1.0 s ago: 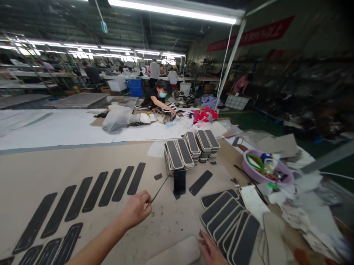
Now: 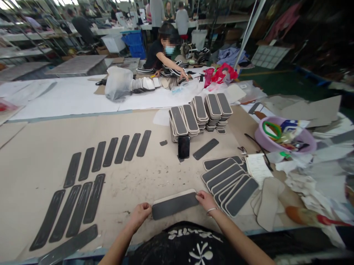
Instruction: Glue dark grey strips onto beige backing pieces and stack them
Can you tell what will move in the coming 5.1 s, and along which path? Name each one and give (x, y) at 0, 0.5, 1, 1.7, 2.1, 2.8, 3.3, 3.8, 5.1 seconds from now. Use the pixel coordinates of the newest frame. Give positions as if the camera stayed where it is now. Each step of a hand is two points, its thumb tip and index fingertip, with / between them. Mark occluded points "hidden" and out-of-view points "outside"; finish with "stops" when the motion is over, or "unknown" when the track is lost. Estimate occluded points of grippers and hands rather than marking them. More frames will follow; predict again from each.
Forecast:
beige backing piece: (174, 196) (174, 196) (174, 196) (174, 196) (174, 196) (170, 204) stops
dark grey strip: hidden hidden hidden hidden hidden (254, 182) (241, 181) stops
right hand: (197, 196)/(197, 198) (195, 194)/(196, 195) (196, 195)/(196, 192) (195, 197)/(193, 190) (186, 204)/(180, 196) (257, 193)/(273, 191) (194, 196)/(194, 192) (194, 195)/(196, 192) (196, 198)/(197, 200)

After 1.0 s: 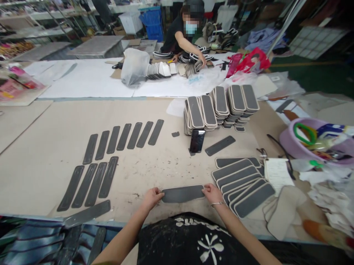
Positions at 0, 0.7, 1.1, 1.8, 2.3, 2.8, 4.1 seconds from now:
dark grey strip: hidden hidden hidden (280, 190) (269, 187) stops
right hand: (204, 190)/(205, 188) (203, 192)/(202, 185) (194, 197)/(189, 189) (274, 200)/(293, 201) (202, 191)/(202, 187) (202, 190)/(204, 187) (204, 193)/(205, 195)

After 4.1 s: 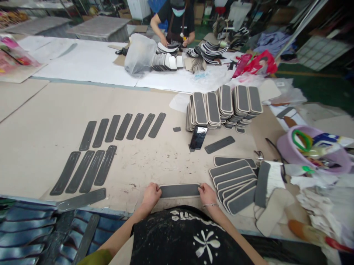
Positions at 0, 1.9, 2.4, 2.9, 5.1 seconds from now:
dark grey strip: (180, 191) hidden hidden (264, 197) (257, 211)
beige backing piece: (180, 189) hidden hidden (208, 217) hidden

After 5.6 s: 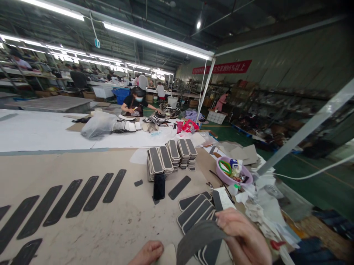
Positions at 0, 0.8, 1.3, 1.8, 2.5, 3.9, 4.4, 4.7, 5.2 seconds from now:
dark grey strip: (200, 235) (178, 242) (164, 249) outside outside stops
right hand: (231, 236)/(231, 237) (203, 237)/(205, 231) (189, 242)/(192, 238) (174, 258)/(174, 263) (164, 252)/(168, 253) stops

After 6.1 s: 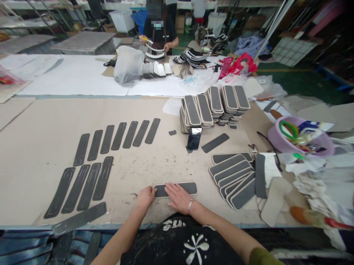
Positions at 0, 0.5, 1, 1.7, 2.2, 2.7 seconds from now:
dark grey strip: (176, 189) (175, 189) (175, 189) (180, 188) (183, 189) (215, 198)
beige backing piece: (176, 190) (176, 190) (176, 190) (180, 189) (183, 190) (225, 204)
left hand: (155, 189)/(153, 194) (155, 188)/(153, 194) (182, 207)/(182, 190) (165, 195)/(167, 183) (168, 192)/(168, 186) (200, 192)/(194, 196)
right hand: (170, 205)/(166, 188) (190, 197)/(189, 181) (190, 196)/(188, 182) (196, 188)/(201, 176) (198, 179)/(197, 181) (232, 177)/(228, 171)

